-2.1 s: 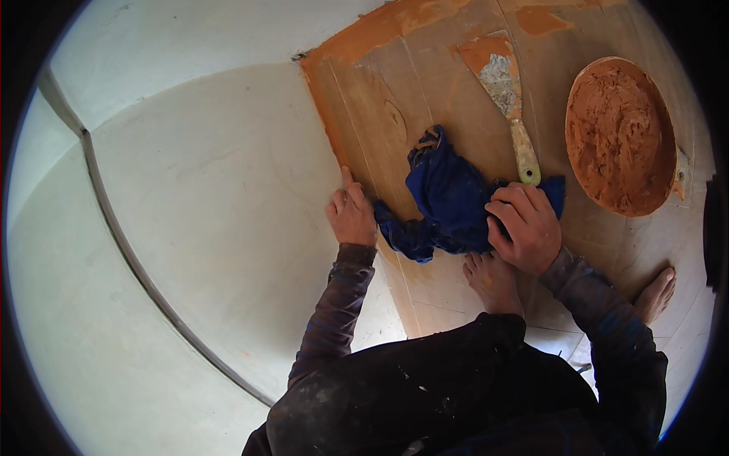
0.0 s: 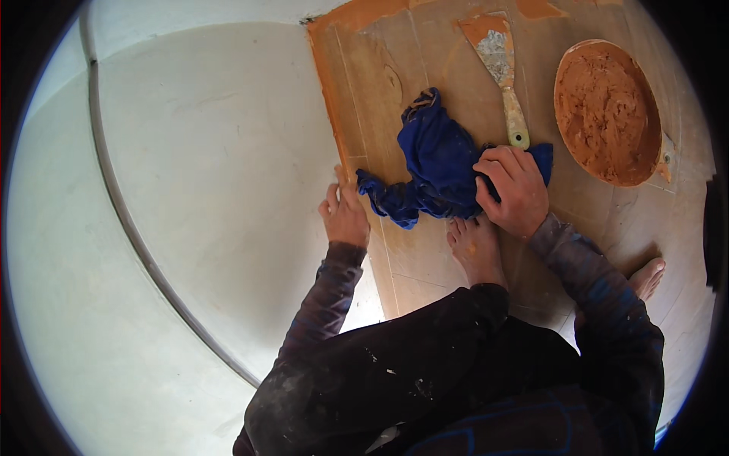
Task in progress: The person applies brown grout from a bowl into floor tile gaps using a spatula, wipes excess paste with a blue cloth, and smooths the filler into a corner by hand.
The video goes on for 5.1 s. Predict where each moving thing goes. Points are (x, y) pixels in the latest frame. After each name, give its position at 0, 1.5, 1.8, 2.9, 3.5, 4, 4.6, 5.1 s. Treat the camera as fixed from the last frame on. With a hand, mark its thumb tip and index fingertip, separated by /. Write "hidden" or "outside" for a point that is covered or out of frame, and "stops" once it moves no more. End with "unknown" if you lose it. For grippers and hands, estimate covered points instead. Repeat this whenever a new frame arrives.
blue cloth: (439, 165) (439, 177) (424, 195) (430, 189) (422, 193) (424, 190) (416, 183) (420, 184)
left hand: (356, 209)/(353, 186) (409, 199)/(396, 191) (407, 233)/(399, 234) (423, 253)/(408, 246) (421, 262)/(403, 256) (430, 265)/(395, 257) (426, 260)/(397, 253) (428, 249)/(380, 234)
right hand: (485, 181)/(484, 167) (430, 167)/(431, 156) (379, 133)/(390, 152) (356, 178)/(355, 169) (357, 207)/(353, 196) (350, 214)/(344, 206) (353, 174)/(353, 165) (356, 189)/(357, 179)

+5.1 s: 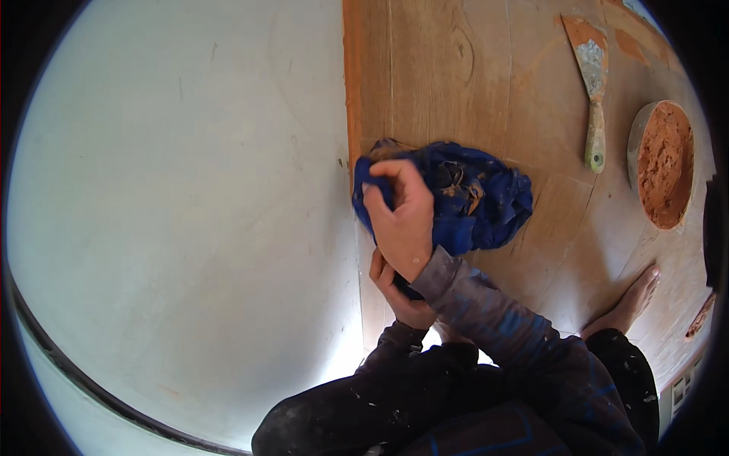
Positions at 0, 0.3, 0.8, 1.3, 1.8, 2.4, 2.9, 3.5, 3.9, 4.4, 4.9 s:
blue cloth: (461, 196) (423, 146) (434, 101) (449, 57) (471, 109) (468, 147) (498, 188) (446, 107) (440, 114) (470, 144) (454, 125)
left hand: (446, 273)/(387, 253) (453, 194)/(415, 147) (455, 124)/(420, 75) (459, 164)/(430, 121) (468, 212)/(432, 175) (441, 220)/(449, 222) (457, 188)/(441, 160) (454, 173)/(430, 130) (428, 189)/(410, 152) (395, 196)/(372, 176) (440, 203)/(439, 174)
right hand: (365, 192)/(368, 177) (399, 19)/(408, 9) outside (354, 13)/outside (363, 84)/(363, 67) (458, 62)/(437, 45) (492, 129)/(491, 95) outside outside (364, 127)/(367, 114) outside

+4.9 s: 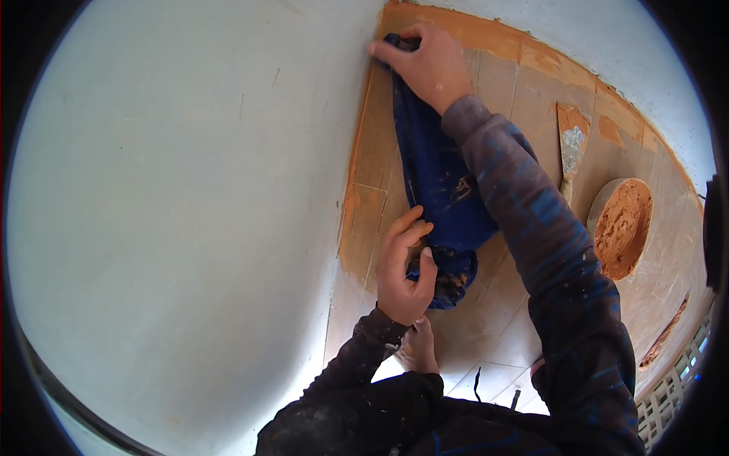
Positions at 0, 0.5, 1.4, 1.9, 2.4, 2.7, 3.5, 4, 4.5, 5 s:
blue cloth: (442, 182) (444, 186) (454, 214) (471, 169) (470, 158) (456, 147) (427, 207) (449, 220) (431, 138) (458, 173)
left hand: (424, 252)/(427, 226) (413, 247)/(415, 227) (422, 212)/(421, 172) (458, 181)/(429, 143) (454, 181)/(425, 145) (437, 155)/(410, 122) (405, 234)/(385, 202) (406, 302)/(392, 278) (439, 169)/(410, 121) (430, 258)/(405, 222)
right hand: (399, 44)/(408, 38) (417, 74)/(411, 64) (441, 176)/(444, 156) (449, 75)/(472, 84) (436, 25)/(427, 32) (392, 36)/(394, 12) (376, 105)/(383, 79) (362, 210)/(368, 178) (403, 0)/outside (358, 131)/(362, 95)

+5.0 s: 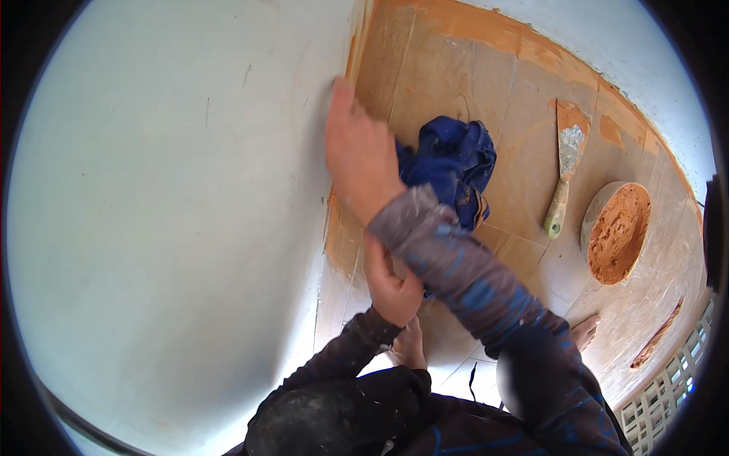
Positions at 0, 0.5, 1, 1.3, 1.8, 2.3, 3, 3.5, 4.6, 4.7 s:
blue cloth: (447, 169) (446, 238) (453, 253) (476, 260) (394, 109) (403, 175) (446, 210) (466, 200) (562, 271) (592, 284)
left hand: (417, 256)/(391, 218) (429, 266)/(401, 237) (402, 219)/(433, 208) (408, 235)/(402, 217) (396, 131)/(395, 113) (417, 264)/(402, 239) (364, 226)/(372, 220) (359, 149)/(364, 139) (588, 289)/(592, 220) (592, 311)/(603, 251)
right hand: (342, 124)/(346, 87) (451, 185)/(446, 136) (491, 247)/(503, 225) (545, 236)/(515, 233) outside (307, 150)/(329, 123) (511, 143)/(497, 121) (561, 184)/(585, 164) (569, 315)/(579, 292) (587, 341)/(592, 323)

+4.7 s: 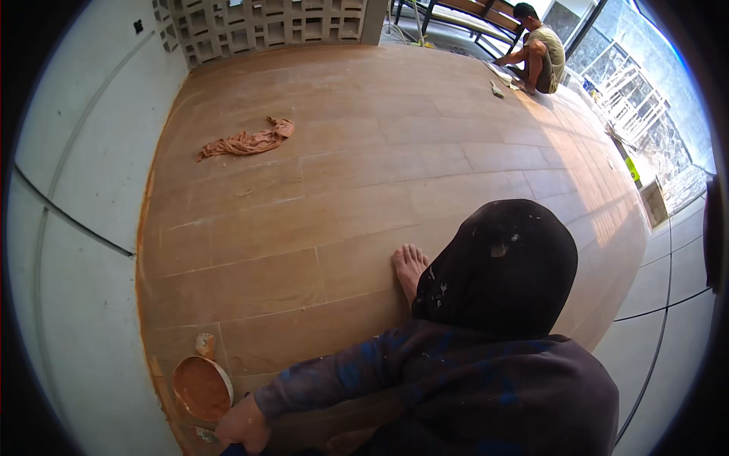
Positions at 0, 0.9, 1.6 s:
blue cloth: (233, 450) (254, 389) (525, 442)
orange-brown stained rag: (247, 141) (264, 151) (650, 181)
left hand: (241, 431)/(224, 426) (261, 380)/(250, 354) (651, 319)/(616, 370)
right hand: (245, 449)/(240, 446) (285, 165)/(284, 164) (527, 86)/(535, 215)

